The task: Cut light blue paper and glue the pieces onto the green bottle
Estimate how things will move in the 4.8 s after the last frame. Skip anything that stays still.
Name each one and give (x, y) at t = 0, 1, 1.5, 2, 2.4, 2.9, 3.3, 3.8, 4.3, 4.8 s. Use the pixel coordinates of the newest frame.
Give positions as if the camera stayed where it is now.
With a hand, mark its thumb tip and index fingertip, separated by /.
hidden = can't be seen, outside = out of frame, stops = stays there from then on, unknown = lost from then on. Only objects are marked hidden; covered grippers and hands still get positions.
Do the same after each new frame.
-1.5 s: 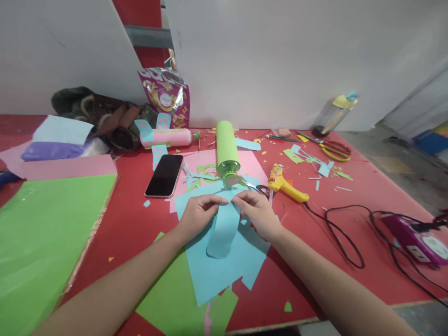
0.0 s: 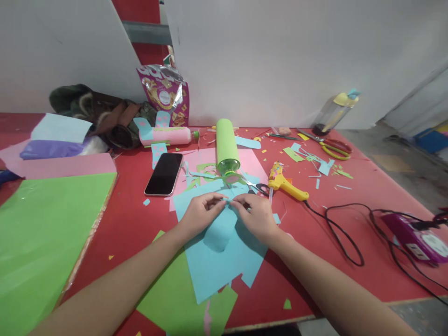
light blue paper wing piece: (221, 227) (234, 194) (232, 193) (229, 190) (229, 190) (230, 189) (230, 189) (227, 196) stops
left hand: (228, 204)/(228, 201) (225, 201)/(217, 197) (224, 197)/(215, 196) (217, 192)/(209, 194) (215, 191)/(210, 192) (215, 190)/(206, 194) (213, 189)/(208, 188) (218, 195)/(216, 193) (228, 200)/(229, 197) (229, 185)/(230, 190)
right hand: (232, 201)/(231, 206) (255, 180)/(255, 186) (250, 183)/(249, 185) (248, 185)/(251, 189) (249, 186)/(252, 191) (250, 186)/(252, 190) (251, 185)/(253, 189) (243, 192)/(241, 193) (240, 196)/(237, 198) (246, 190)/(245, 192)

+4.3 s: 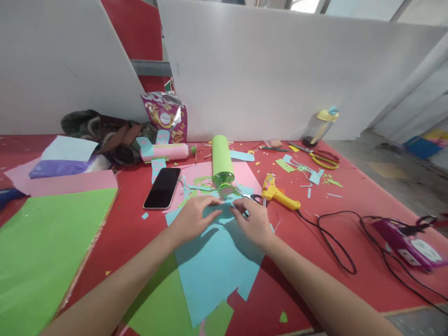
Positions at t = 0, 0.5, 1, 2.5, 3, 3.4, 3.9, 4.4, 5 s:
light blue paper wing piece: (221, 209) (219, 206) (208, 193) (206, 209) (206, 210) (206, 209) (203, 204) (200, 200) (196, 193)
yellow hot glue gun: (277, 193) (277, 193) (271, 190) (257, 209) (257, 210) (257, 209) (256, 210) (256, 211) (261, 193)
left hand: (221, 211)/(223, 207) (222, 197)/(223, 201) (206, 185)/(209, 187) (207, 198)/(209, 204) (209, 199)/(210, 206) (208, 200)/(210, 206) (204, 192)/(207, 199) (200, 189)/(202, 195) (195, 183)/(196, 187)
right hand: (232, 206)/(231, 209) (238, 200)/(238, 202) (278, 201)/(280, 195) (250, 222)/(247, 223) (250, 223)/(248, 225) (250, 223)/(252, 226) (250, 223)/(254, 227) (250, 222)/(252, 228) (259, 200)/(260, 196)

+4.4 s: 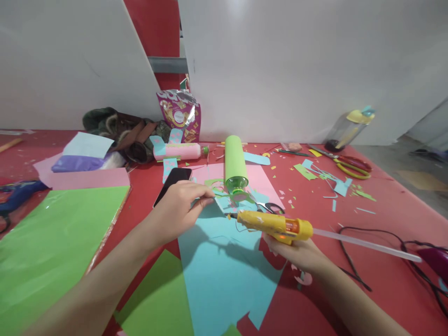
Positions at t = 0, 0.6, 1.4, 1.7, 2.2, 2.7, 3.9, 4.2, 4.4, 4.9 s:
light blue paper wing piece: (211, 210) (208, 201) (197, 197) (195, 198) (194, 198) (185, 210) (183, 208) (183, 209) (187, 210) (190, 220)
yellow hot glue gun: (274, 226) (279, 204) (303, 200) stops
green paper-wrapped bottle: (235, 165) (235, 165) (235, 165) (233, 165) (231, 172) (240, 196) (235, 205) (234, 206) (233, 209) (232, 224)
left hand: (212, 197)/(214, 203) (206, 190)/(207, 194) (198, 184)/(200, 189) (197, 183)/(199, 188) (196, 183)/(199, 190) (201, 191)/(199, 198) (203, 187)/(204, 189) (203, 187)/(201, 192) (205, 190)/(203, 196) (209, 201)/(203, 207)
right hand: (265, 238)/(268, 245) (276, 212)/(276, 206) (261, 197)/(258, 187) (239, 201)/(228, 193) (253, 213)/(235, 208) (275, 261)/(260, 251) (278, 278)/(258, 270) (288, 282)/(260, 274) (291, 282)/(259, 278) (278, 295)/(262, 273)

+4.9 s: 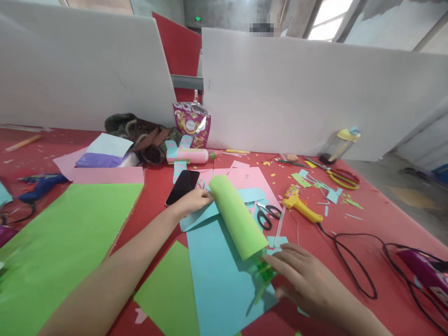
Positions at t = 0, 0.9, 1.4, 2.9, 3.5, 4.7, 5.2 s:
light blue paper wing piece: (199, 217) (201, 219) (202, 221) (198, 220) (199, 224) (207, 205) (210, 192)
green paper-wrapped bottle: (239, 218) (241, 221) (241, 221) (241, 222) (240, 222) (241, 219) (241, 207)
left hand: (216, 200)/(211, 206) (223, 207)/(218, 210) (223, 209)/(220, 213) (218, 204)/(215, 206) (219, 217)/(222, 214) (232, 220)/(226, 219) (230, 220)/(227, 213)
right hand: (278, 275)/(264, 260) (230, 214)/(236, 190) (230, 214)/(235, 190) (229, 217)/(233, 191) (229, 218)/(232, 191) (234, 210)/(238, 189) (244, 203)/(245, 185)

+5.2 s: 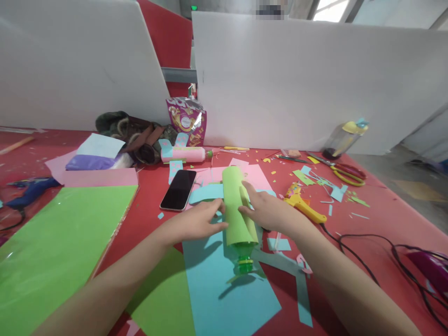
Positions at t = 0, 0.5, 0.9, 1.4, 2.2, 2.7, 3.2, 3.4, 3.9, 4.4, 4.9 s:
light blue paper wing piece: (206, 193) (204, 193) (212, 182) (214, 178) (219, 173) (232, 158) stops
green paper-wrapped bottle: (238, 210) (230, 209) (238, 191) (240, 189) (244, 183) (255, 165) stops
large light blue paper sheet: (224, 275) (224, 275) (224, 275) (224, 275) (224, 275) (224, 275) (226, 268) (222, 253) (215, 217) (218, 211) (213, 199)
small green paper sheet: (164, 294) (164, 294) (164, 294) (164, 294) (164, 294) (164, 294) (164, 294) (164, 294) (175, 305) (188, 269) (211, 224)
left hand: (227, 225)/(224, 216) (225, 247)/(227, 208) (228, 220)/(227, 190) (227, 231)/(231, 231) (223, 222)/(233, 212) (210, 236)/(209, 215) (208, 218)/(213, 206) (208, 206)/(211, 202) (195, 190)/(196, 181) (196, 190)/(197, 185) (210, 188)/(208, 194)
right hand: (242, 206)/(243, 185) (241, 247)/(235, 232) (243, 235)/(236, 208) (250, 227)/(245, 225) (252, 221)/(241, 223) (270, 200)/(255, 190) (246, 238)/(225, 227) (242, 256)/(223, 248) (204, 328)/(196, 318) (206, 276)/(206, 277) (241, 213)/(216, 199)

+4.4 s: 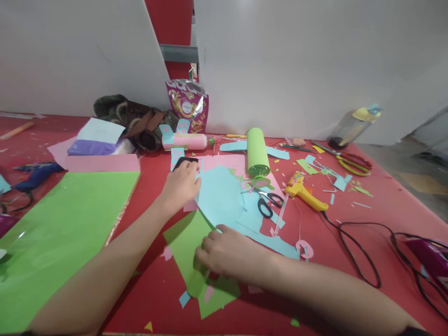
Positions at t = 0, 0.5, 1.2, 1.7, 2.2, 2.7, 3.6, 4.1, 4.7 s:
small green paper sheet: (191, 250) (213, 209) (233, 175) (247, 209) (224, 227) (229, 238) (236, 254) (237, 253) (239, 251)
left hand: (199, 176)/(200, 172) (212, 174)/(210, 180) (207, 181)/(210, 182) (228, 192)/(231, 178) (222, 200)/(222, 201) (216, 209)/(212, 211) (244, 242)/(242, 217) (240, 241)/(239, 217) (240, 241)/(238, 218)
right hand: (208, 256)/(208, 257) (244, 197)/(219, 183) (269, 171)/(258, 168) (261, 183)/(249, 190) (250, 191)/(237, 184) (244, 196)/(237, 201) (237, 209)/(228, 202) (230, 212)/(224, 206) (231, 209)/(223, 208)

